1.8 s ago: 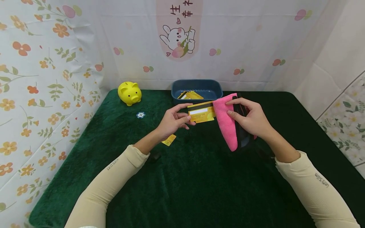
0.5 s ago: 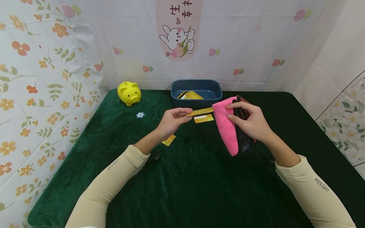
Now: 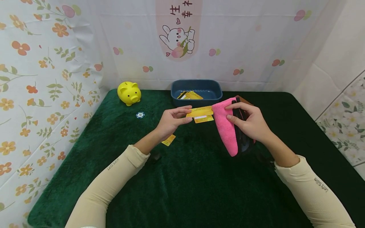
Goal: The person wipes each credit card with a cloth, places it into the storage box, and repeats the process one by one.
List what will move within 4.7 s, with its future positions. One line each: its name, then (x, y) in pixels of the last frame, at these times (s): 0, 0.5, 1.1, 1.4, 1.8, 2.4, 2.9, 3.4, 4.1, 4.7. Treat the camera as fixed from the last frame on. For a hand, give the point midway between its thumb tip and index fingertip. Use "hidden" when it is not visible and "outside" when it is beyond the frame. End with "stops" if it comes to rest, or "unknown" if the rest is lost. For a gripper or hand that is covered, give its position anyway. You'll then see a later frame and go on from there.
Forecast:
pink and dark gray cloth: (229, 125) (228, 127) (227, 127) (227, 127) (230, 124) (227, 128) (224, 128) (223, 128) (219, 127) (214, 129)
right hand: (230, 113) (228, 114) (228, 114) (228, 114) (232, 110) (228, 114) (224, 115) (224, 113) (220, 113) (214, 115)

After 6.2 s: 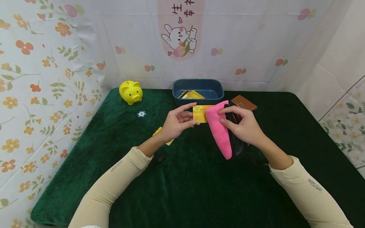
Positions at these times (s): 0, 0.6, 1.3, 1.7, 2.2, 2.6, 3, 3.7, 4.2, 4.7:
yellow credit card: (200, 115) (202, 114) (201, 107) (199, 105) (195, 101) (192, 96) (192, 93) (190, 93) stops
left hand: (198, 112) (197, 113) (193, 107) (191, 105) (187, 101) (186, 95) (186, 92) (186, 92) (187, 95) (193, 100)
right hand: (222, 117) (228, 109) (228, 113) (228, 115) (227, 114) (227, 116) stops

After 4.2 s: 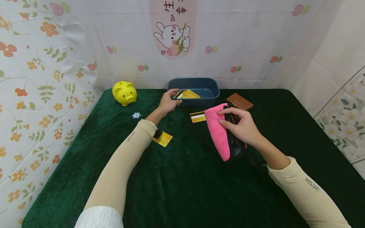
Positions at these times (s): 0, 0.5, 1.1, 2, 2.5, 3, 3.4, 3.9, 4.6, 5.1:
left hand: (182, 94) (188, 99) (196, 111) (197, 116) (197, 116) (196, 117) (196, 118) (197, 117) (195, 112) (193, 112)

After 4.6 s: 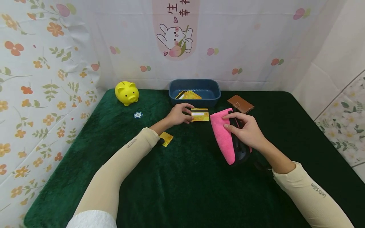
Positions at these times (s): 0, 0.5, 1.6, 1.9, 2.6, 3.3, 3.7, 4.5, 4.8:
pink and dark gray cloth: (226, 135) (226, 134) (227, 134) (227, 132) (223, 130) (218, 131) (216, 132) (214, 136) (217, 137)
right hand: (227, 122) (226, 120) (230, 120) (229, 119) (225, 117) (220, 120) (217, 119) (213, 125) (217, 127)

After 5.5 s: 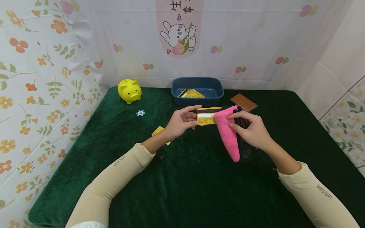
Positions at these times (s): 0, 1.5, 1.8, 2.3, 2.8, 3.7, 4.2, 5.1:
right hand: (232, 121) (238, 117) (236, 118) (233, 120) (234, 118) (239, 114) (235, 116) (229, 123)

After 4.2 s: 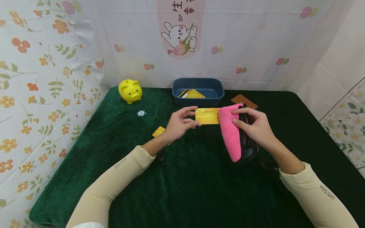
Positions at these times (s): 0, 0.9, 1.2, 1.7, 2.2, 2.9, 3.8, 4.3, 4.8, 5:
yellow credit card: (208, 116) (207, 115) (207, 116) (206, 118) (203, 118) (199, 118) (205, 113) (203, 118) (205, 116) (204, 113)
pink and dark gray cloth: (234, 132) (228, 137) (228, 136) (227, 130) (220, 131) (215, 131) (217, 137) (225, 132) (228, 128) (230, 129)
right hand: (236, 116) (229, 124) (229, 122) (229, 116) (222, 117) (215, 118) (217, 125) (226, 121) (230, 116) (231, 116)

